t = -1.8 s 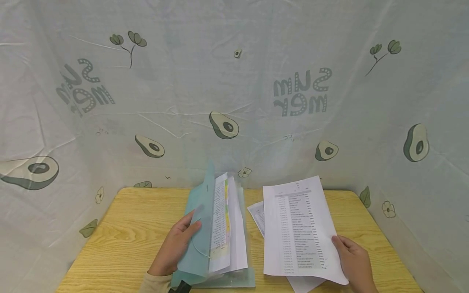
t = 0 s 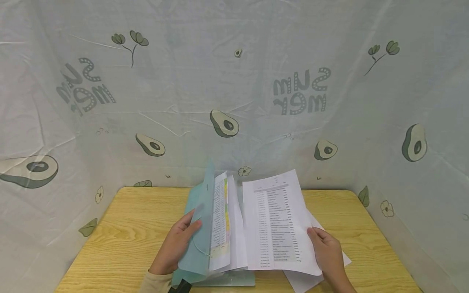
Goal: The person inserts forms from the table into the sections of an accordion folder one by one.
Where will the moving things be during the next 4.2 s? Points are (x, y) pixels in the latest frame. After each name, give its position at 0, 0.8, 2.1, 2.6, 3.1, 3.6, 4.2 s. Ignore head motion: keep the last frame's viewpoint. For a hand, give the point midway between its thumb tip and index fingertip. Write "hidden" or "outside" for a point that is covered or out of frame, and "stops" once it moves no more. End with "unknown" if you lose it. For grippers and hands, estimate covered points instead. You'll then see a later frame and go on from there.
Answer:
white form with full-page table: (279, 224) (270, 228) (255, 227) (255, 230) (254, 229) (249, 229) (246, 229)
right hand: (312, 227) (303, 229) (276, 227) (263, 232) (268, 238) (261, 239) (255, 240)

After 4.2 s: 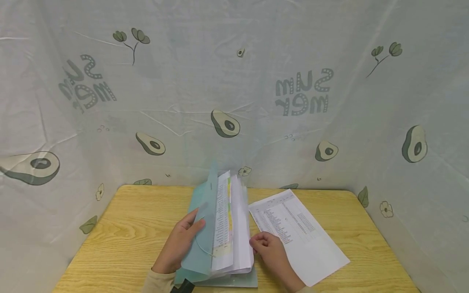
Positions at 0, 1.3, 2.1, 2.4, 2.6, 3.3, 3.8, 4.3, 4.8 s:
white form with half-page table: (298, 237) (298, 237) (294, 237) (293, 238) (293, 238) (288, 236) (286, 234) (285, 242) (292, 235)
right hand: (254, 241) (338, 232) (332, 242) (332, 243) (331, 243) (315, 240) (311, 239) (309, 239) (321, 234)

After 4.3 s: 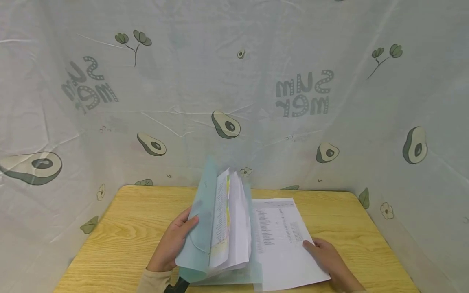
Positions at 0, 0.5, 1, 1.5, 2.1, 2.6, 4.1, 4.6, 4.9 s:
white form with half-page table: (283, 242) (291, 236) (304, 223) (295, 221) (281, 227) (273, 226) (262, 231) (263, 232) (259, 231)
right hand: (310, 241) (322, 236) (341, 230) (332, 230) (316, 232) (307, 231) (273, 232) (282, 241) (273, 242)

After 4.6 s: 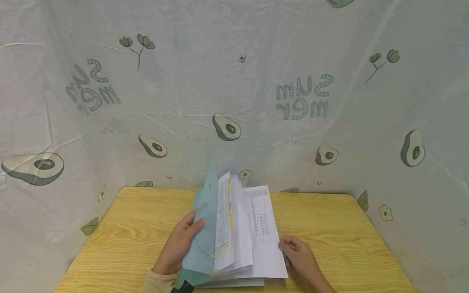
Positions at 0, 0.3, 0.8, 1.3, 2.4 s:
light blue accordion folder: (218, 230) (218, 231) (219, 233) (220, 234) (219, 240)
white form with half-page table: (263, 234) (259, 233) (258, 250) (257, 258) hidden
left hand: (210, 211) (211, 211) (213, 212) (214, 213) (255, 234)
right hand: (282, 243) (273, 243) (261, 244) (259, 244) (288, 246)

